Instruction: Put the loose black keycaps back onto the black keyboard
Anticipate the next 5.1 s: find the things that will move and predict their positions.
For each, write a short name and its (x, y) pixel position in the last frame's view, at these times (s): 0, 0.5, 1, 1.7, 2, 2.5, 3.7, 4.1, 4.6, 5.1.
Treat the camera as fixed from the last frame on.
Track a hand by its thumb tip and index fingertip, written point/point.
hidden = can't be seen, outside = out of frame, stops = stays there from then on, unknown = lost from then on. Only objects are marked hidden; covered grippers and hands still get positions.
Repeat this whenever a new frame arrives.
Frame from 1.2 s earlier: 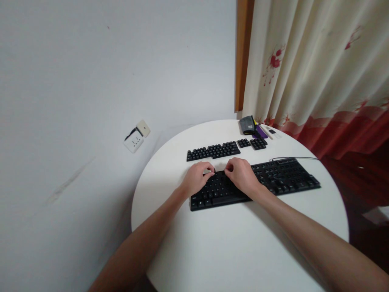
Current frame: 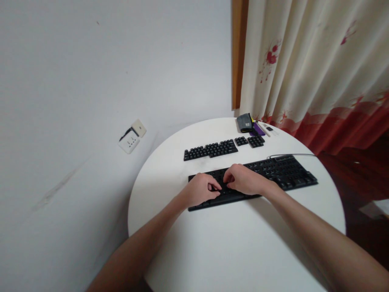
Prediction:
left hand: (218, 194)/(222, 191) (218, 194)/(219, 193) (219, 195)/(218, 194) (220, 195)/(218, 193) (220, 195)/(218, 193) (220, 192)/(220, 191) (219, 192)/(219, 185) (220, 191)/(220, 184) (221, 192)/(220, 184) (226, 196)/(223, 168)
right hand: (231, 185)/(226, 187) (231, 190)/(225, 195) (227, 191)/(223, 197) (228, 188)/(224, 189) (228, 190)/(225, 191) (225, 188)/(223, 189) (225, 193)/(225, 187) (224, 190)/(224, 188) (225, 191)/(224, 188) (225, 169)/(226, 174)

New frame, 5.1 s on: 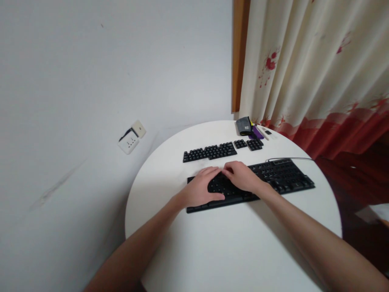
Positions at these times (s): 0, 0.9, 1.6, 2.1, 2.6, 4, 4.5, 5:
black keyboard: (247, 184) (234, 185) stops
black keycap: hidden hidden hidden (213, 159) (217, 163) (215, 183) (213, 186) (215, 192)
left hand: (225, 198)/(222, 171) (208, 210)/(209, 170) (209, 162)/(214, 157) (213, 161)/(215, 160) (215, 165)/(218, 163) (215, 189)/(216, 184) (212, 189)/(215, 187) (214, 194)/(215, 192)
right hand: (224, 172)/(225, 176) (226, 168)/(229, 174) (229, 165)/(230, 169) (231, 163)/(231, 168) (231, 165)/(229, 167) (220, 185)/(219, 186) (224, 178)/(220, 179) (223, 182)/(220, 183)

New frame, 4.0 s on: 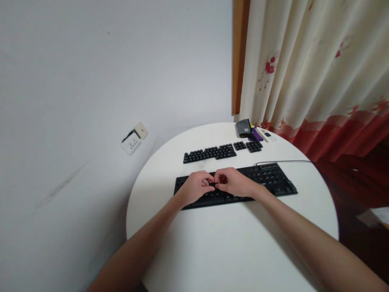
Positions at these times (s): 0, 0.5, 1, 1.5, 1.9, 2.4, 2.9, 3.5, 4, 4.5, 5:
black keycap: (213, 184) (211, 187) (213, 193) stops
left hand: (214, 190)/(215, 184) (211, 189)/(213, 188) (212, 195)/(214, 193) stops
right hand: (219, 186)/(217, 186) (222, 179)/(218, 180) (221, 182)/(218, 184) (221, 184)/(218, 184) (219, 193)/(216, 193) (218, 194)/(216, 194) (217, 192)/(216, 193) stops

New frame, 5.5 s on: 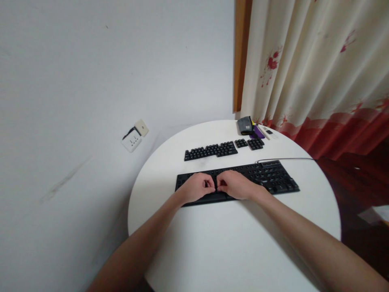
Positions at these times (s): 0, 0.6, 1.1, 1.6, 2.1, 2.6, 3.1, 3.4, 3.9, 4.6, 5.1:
left hand: (214, 191)/(213, 191) (214, 190)/(213, 191) (214, 190)/(213, 191) (214, 190)/(213, 191) (214, 190)/(213, 191) (214, 190)/(213, 191) (214, 189)/(213, 191) (215, 189)/(213, 190) (215, 191)/(213, 191) (210, 167)/(213, 163) (223, 156)/(226, 153)
right hand: (220, 189)/(220, 190) (220, 189)/(220, 190) (220, 189)/(220, 190) (220, 189)/(220, 190) (220, 189)/(220, 190) (220, 189)/(220, 190) (220, 187)/(220, 190) (220, 189)/(220, 190) (220, 189)/(220, 190) (230, 168)/(229, 172) (249, 144)/(246, 148)

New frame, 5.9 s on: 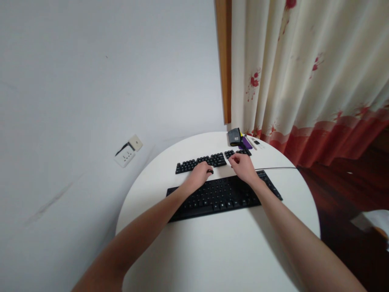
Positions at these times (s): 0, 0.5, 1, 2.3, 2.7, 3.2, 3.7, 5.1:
black keycap: (210, 171) (211, 175) (208, 184) (213, 200) stops
left hand: (211, 173)/(214, 173) (211, 177)/(212, 175) (208, 188)/(209, 183) (212, 203)/(214, 199) (212, 204)/(214, 200) (211, 201)/(214, 202) stops
right hand: (231, 160)/(229, 163) (220, 173)/(218, 171) (212, 184)/(208, 182) (218, 200)/(216, 201) (219, 203)/(217, 202) (218, 199)/(217, 202) stops

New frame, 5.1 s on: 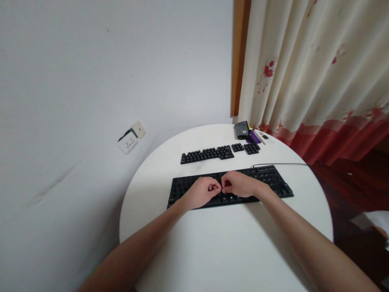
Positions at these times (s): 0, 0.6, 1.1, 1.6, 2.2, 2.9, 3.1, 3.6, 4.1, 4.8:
black keycap: hidden hidden hidden hidden (228, 156) (226, 157) (227, 157) (231, 164) (232, 164) (232, 159)
left hand: (219, 190)/(221, 193) (219, 192)/(221, 193) (219, 192)/(221, 193) (219, 192)/(221, 193) (217, 169)/(220, 168) (223, 161)/(227, 158) (223, 161)/(227, 160) (221, 165)/(223, 167) (231, 191)/(231, 189) (232, 195)/(235, 196)
right hand: (225, 191)/(226, 192) (226, 192)/(226, 192) (226, 192)/(226, 192) (226, 192)/(226, 192) (239, 158)/(239, 162) (230, 161)/(227, 158) (231, 161)/(227, 159) (236, 164)/(233, 164) (235, 165)/(233, 164) (234, 161)/(232, 159)

